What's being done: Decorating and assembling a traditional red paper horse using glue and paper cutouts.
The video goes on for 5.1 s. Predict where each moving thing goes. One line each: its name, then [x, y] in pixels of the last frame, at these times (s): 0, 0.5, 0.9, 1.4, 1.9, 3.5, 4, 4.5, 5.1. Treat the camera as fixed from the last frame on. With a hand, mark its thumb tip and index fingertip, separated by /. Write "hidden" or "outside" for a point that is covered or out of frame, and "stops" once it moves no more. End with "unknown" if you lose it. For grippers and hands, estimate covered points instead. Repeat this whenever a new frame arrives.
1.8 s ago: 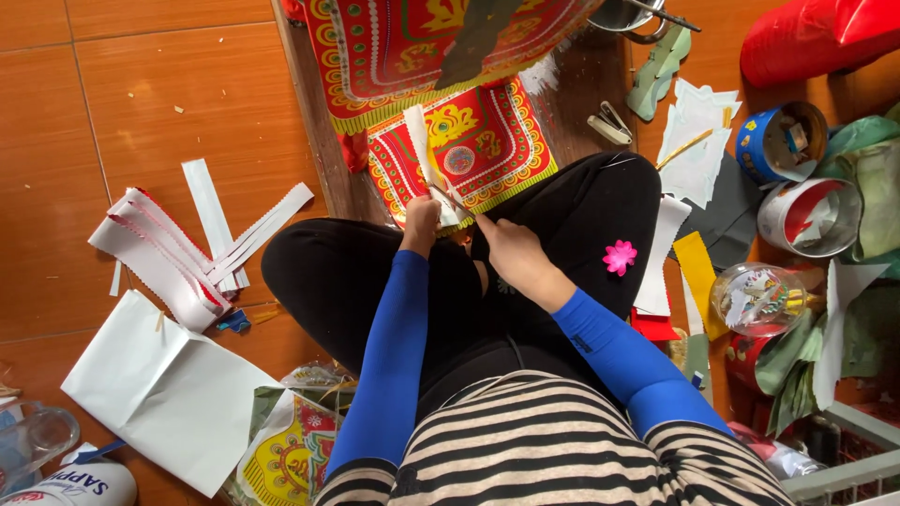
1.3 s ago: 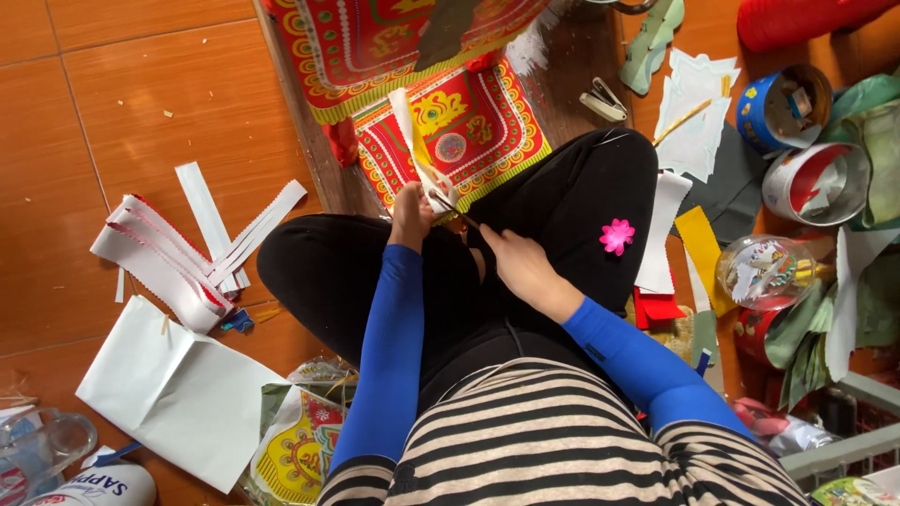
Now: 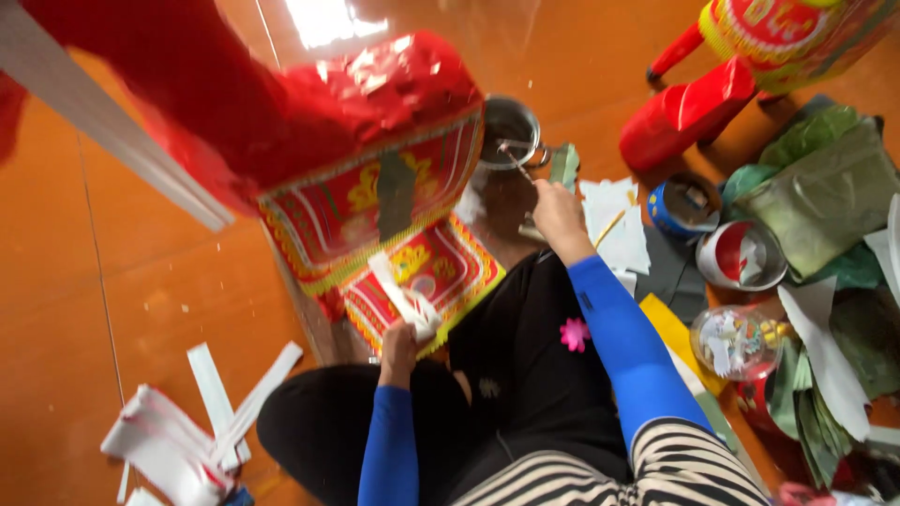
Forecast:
yellow fringed paper strip with white back: [405, 298] [412, 306] [408, 306] [408, 310] [433, 279] outside outside outside outside
wooden glue stick: [520, 166] [529, 204] stops
left hand: [418, 326]/[419, 323] [429, 333]/[425, 335] [409, 319]/[416, 328] [373, 305]/[400, 301] [378, 311]/[379, 301] outside outside outside outside
right hand: [544, 201]/[534, 186] [456, 300]/[448, 297] [429, 323]/[431, 326] [432, 317]/[427, 316] [489, 261]/[486, 256] unknown

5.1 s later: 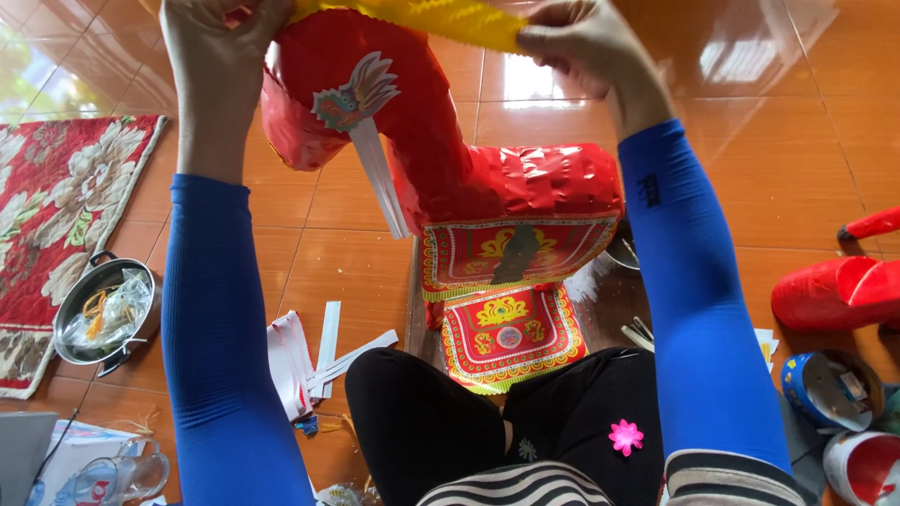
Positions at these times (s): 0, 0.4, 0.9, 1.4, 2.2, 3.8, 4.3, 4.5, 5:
yellow fringed paper strip with white back: [415, 14] [439, 34] [424, 39] [427, 37] [404, 14] [382, 6] [385, 5] [443, 78] [463, 47]
left hand: outside outside outside outside outside [284, 14]/outside [286, 11]/outside [282, 13]/outside [276, 186]/[288, 162]
right hand: [522, 39]/[518, 24] [497, 74]/[492, 60] [467, 113]/[462, 99] [469, 119]/[469, 101] [464, 116]/[463, 114] [412, 41]/[406, 34] unknown

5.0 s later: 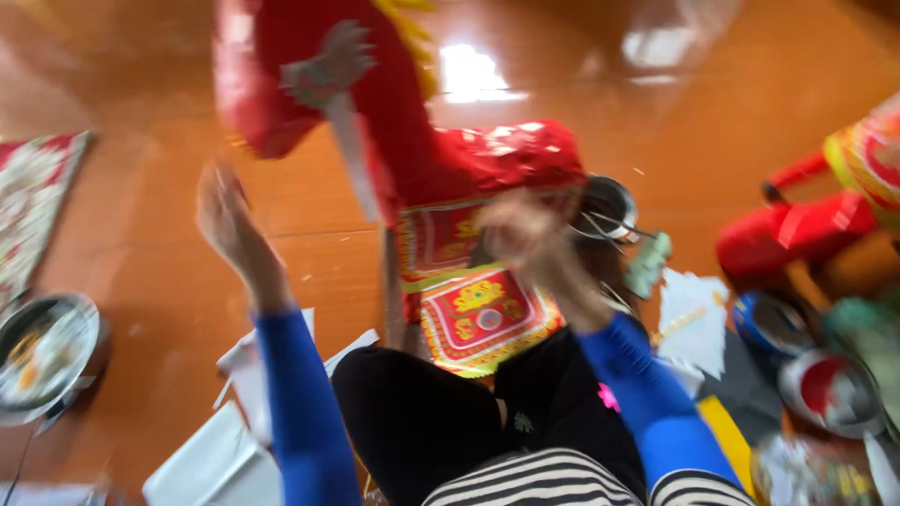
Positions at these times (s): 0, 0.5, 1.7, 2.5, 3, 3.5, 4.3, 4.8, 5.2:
wooden glue stick: [596, 231] [596, 231] [596, 231] [596, 231] [596, 231] [596, 231] [590, 199] [576, 231] [615, 152]
red paper horse: [450, 176] [438, 167] [494, 128] [453, 180] [426, 182] [395, 203] [416, 198] [432, 184] [436, 177]
left hand: [229, 187]/[237, 163] [426, 296]/[412, 279] [372, 278]/[378, 274] [415, 297]/[392, 279] [410, 292]/[394, 281] [405, 291]/[388, 280] [376, 303]/[371, 298] [390, 294]/[383, 290] [409, 299]/[400, 280]
right hand: [486, 236]/[479, 223] [445, 340]/[444, 341] [402, 189]/[420, 163] [538, 226]/[535, 194] [525, 221]/[531, 181] [511, 215]/[518, 173] [603, 221]/[600, 214] [589, 259]/[585, 255] [615, 226]/[617, 214]

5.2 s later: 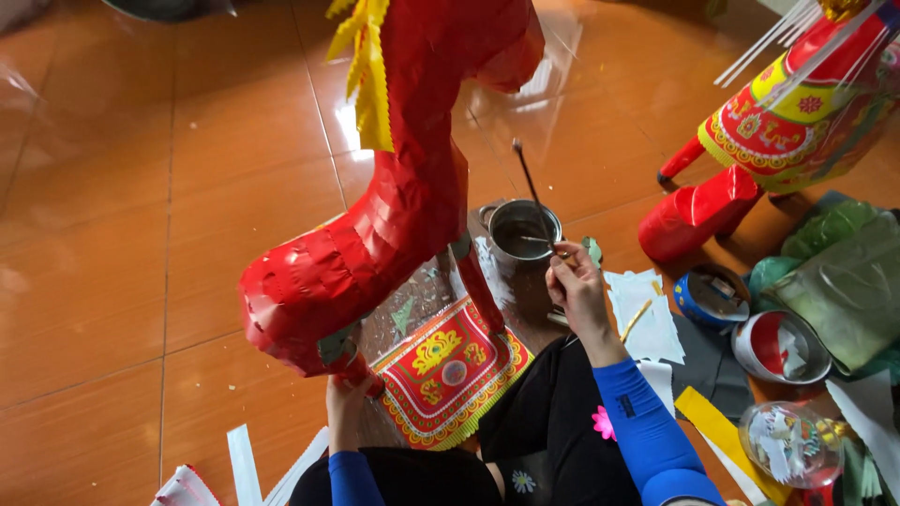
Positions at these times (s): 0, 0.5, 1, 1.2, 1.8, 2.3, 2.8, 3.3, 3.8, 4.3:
wooden glue stick: [534, 194] [493, 126] [505, 111] [518, 112] [581, 131] [530, 233] [510, 254] [484, 302] [350, 388] [447, 303]
red paper horse: [368, 246] [370, 245] [370, 252] [368, 249] [363, 252] [358, 252] [352, 247] [351, 258] [370, 246] [356, 249]
left hand: [370, 376]/[355, 358] [374, 370]/[353, 360] [371, 370]/[353, 364] [370, 369]/[353, 365] [374, 373]/[347, 367] [367, 392]/[345, 375] [367, 387]/[343, 373] [373, 381]/[349, 370] [377, 382]/[352, 372] [366, 381]/[343, 371]
right hand: [552, 260]/[552, 249] [524, 209]/[516, 190] [520, 202]/[526, 173] [521, 197]/[524, 173] [560, 201]/[552, 183] [535, 248]/[538, 248] [531, 278]/[522, 283] [490, 309]/[488, 299] [360, 392]/[355, 391] [449, 334]/[445, 347]

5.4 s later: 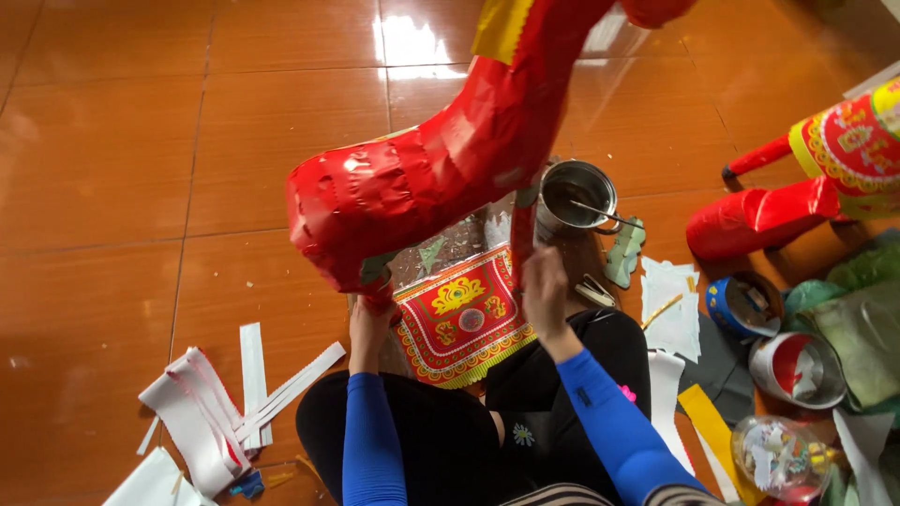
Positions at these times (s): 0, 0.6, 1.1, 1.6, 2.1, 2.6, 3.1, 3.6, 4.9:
wooden glue stick: hidden hidden [588, 214] [564, 209] [528, 320] [481, 344] [459, 278] [463, 283] [572, 210]
red paper horse: [429, 171] [427, 171] [359, 176] stops
left hand: [399, 302]/[376, 291] [398, 299]/[374, 287] [407, 334]/[400, 336] [433, 317]/[427, 302] [417, 322]/[421, 296] [413, 334]/[416, 302] [411, 339]/[415, 303] [418, 340]/[414, 300] [426, 327]/[417, 295]
right hand: [526, 260]/[519, 262] [553, 232]/[549, 230] [610, 225]/[608, 225] [601, 225]/[596, 226] [567, 311]/[556, 305] [519, 345]/[503, 342] [496, 302]/[481, 293] [493, 300]/[491, 294] [609, 245]/[608, 247]

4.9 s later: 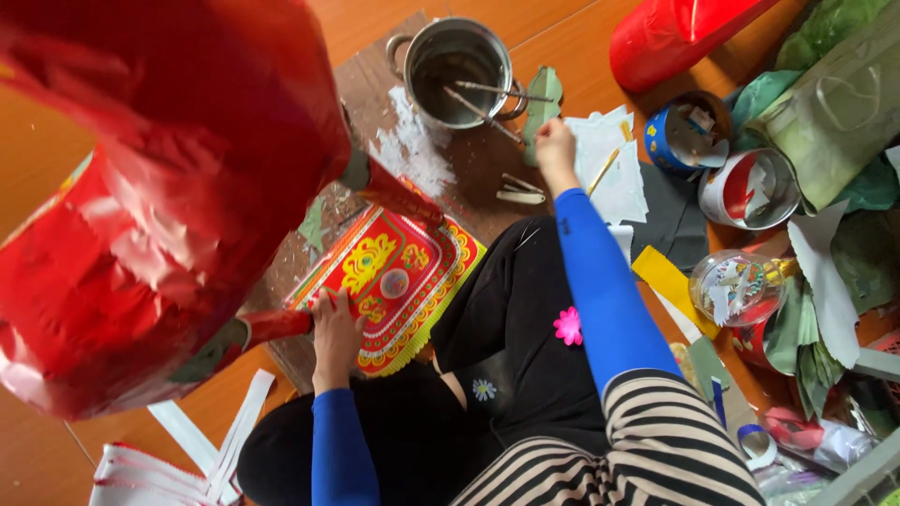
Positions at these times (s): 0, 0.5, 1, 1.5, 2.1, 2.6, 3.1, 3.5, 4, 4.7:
green scalloped paper cutout: [543, 105] [543, 105] [543, 105] [542, 103] [538, 99] [538, 109] [568, 110] [407, 291] [391, 275] [408, 288]
left hand: [368, 318]/[343, 287] [367, 315]/[344, 287] [370, 315]/[348, 287] [367, 314]/[347, 288] [366, 311]/[347, 284] [367, 311]/[347, 285] [366, 295]/[347, 281] [329, 284]/[372, 273] [346, 291]/[345, 273] [383, 285]/[353, 262]
right hand: [539, 133]/[538, 135] [536, 136]/[539, 138] [542, 135]/[543, 140] [552, 129]/[545, 137] [551, 135]/[553, 127] [542, 130]/[547, 135] [568, 156]/[570, 160] [409, 303]/[405, 293] [404, 296]/[396, 275] [407, 349]/[397, 345]

